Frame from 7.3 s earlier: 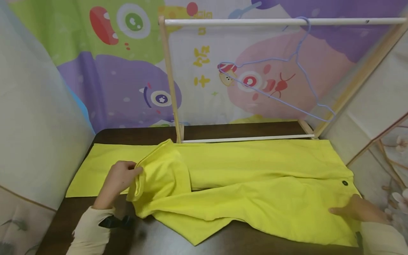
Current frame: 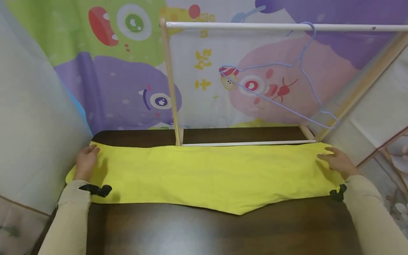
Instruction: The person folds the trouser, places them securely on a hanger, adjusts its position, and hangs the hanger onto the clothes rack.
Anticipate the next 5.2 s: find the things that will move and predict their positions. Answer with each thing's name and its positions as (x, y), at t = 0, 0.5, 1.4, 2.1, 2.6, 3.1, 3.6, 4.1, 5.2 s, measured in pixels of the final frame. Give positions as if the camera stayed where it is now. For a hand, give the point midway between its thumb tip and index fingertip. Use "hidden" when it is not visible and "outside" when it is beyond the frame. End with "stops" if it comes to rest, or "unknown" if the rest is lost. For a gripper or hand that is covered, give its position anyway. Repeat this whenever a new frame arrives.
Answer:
right hand: (314, 150) (312, 174) (314, 176) (312, 177) (312, 177) (311, 178) (308, 178) (284, 181) (247, 224)

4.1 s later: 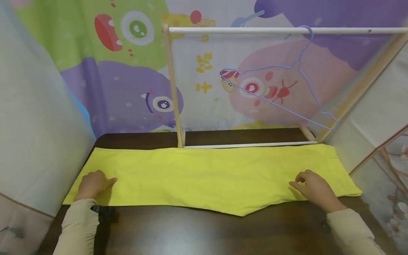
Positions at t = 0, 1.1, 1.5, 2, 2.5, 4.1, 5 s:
left hand: (112, 180) (117, 171) stops
right hand: (286, 182) (249, 225) (245, 221) (238, 214) (247, 205) (270, 215) (243, 212)

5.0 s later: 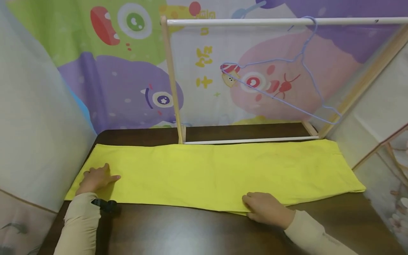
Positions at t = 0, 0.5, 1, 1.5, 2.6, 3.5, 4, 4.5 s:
right hand: (244, 207) (244, 204) (251, 219) (263, 213) (260, 198) (309, 185) (330, 184) (331, 182)

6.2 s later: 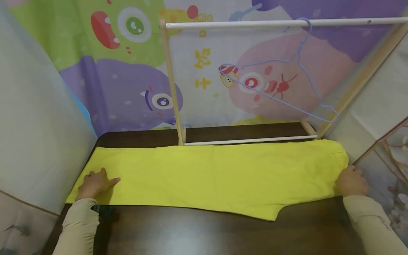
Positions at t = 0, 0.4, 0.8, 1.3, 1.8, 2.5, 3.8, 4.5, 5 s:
right hand: (337, 173) (334, 169) (273, 166) (272, 164) (271, 158) unknown

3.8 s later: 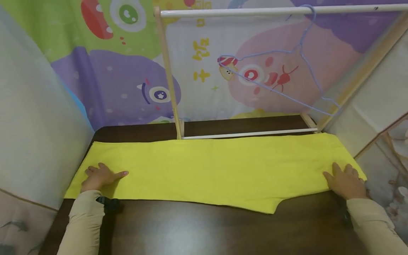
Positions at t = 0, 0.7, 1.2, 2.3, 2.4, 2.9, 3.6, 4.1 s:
left hand: (115, 166) (112, 173) (99, 179) (95, 174) (95, 174) (91, 176) (87, 175) (92, 174)
right hand: (319, 168) (328, 175) stops

